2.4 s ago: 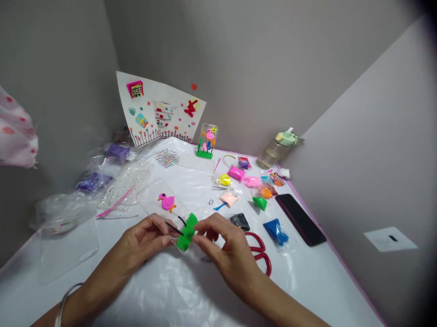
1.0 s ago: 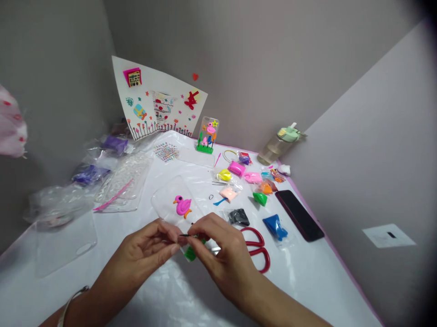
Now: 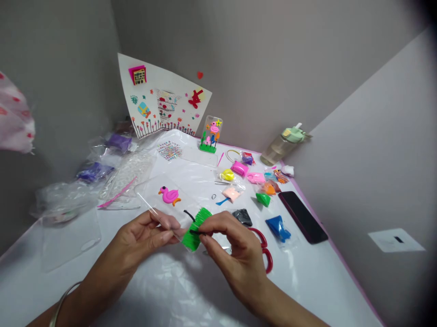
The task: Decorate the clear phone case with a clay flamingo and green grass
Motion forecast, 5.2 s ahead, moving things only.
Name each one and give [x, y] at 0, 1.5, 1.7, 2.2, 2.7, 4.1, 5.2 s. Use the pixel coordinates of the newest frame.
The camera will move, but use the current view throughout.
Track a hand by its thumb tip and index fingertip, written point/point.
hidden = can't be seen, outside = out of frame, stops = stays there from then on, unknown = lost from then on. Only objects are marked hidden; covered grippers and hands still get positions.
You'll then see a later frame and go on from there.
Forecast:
left hand: [175, 229]/[171, 229] [177, 236]/[172, 235] [178, 235]/[171, 233] [174, 235]/[168, 234] [176, 239]/[171, 236] [180, 245]/[175, 243] [172, 226]/[172, 227]
right hand: [202, 237]/[197, 236] [198, 243]/[189, 241] [200, 241]/[191, 239] [201, 240]/[192, 238] [198, 249]/[188, 243] [198, 248]/[186, 237] [203, 220]/[193, 226]

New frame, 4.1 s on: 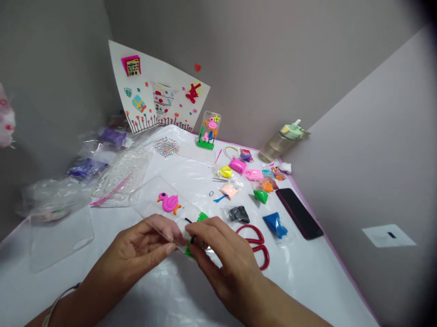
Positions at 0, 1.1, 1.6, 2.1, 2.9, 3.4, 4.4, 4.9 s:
clear phone case with pink clay flamingo and green grass: [176, 215] [176, 209] [171, 210] [170, 212] [166, 219] stops
left hand: [177, 244]/[171, 242] [167, 224]/[168, 225] [166, 216]/[165, 223] [163, 212]/[165, 226] [173, 223]/[163, 206] [171, 222]/[165, 208] [170, 222]/[167, 207] [172, 225]/[167, 205]
right hand: [194, 246]/[182, 235] [199, 217]/[190, 223] [191, 231]/[184, 227] [185, 243]/[184, 231] [174, 249]/[177, 239] [178, 247]/[178, 238] stops

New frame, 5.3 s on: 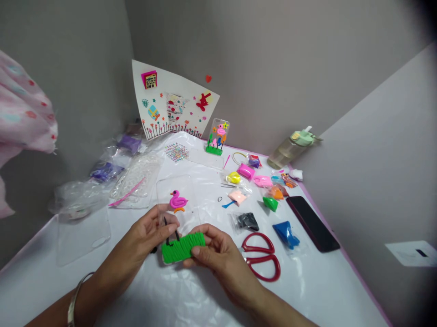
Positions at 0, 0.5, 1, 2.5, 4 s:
clear phone case with pink clay flamingo and green grass: [180, 220] [179, 221] [183, 218] [198, 200] [198, 200]
left hand: [179, 219]/[177, 211] [179, 221]/[176, 213] [171, 209]/[177, 204] [159, 323]/[158, 265] [199, 247]/[204, 204]
right hand: [192, 251]/[191, 240] [190, 252]/[190, 241] [196, 240]/[193, 219] [251, 250]/[242, 228] [250, 254]/[239, 239]

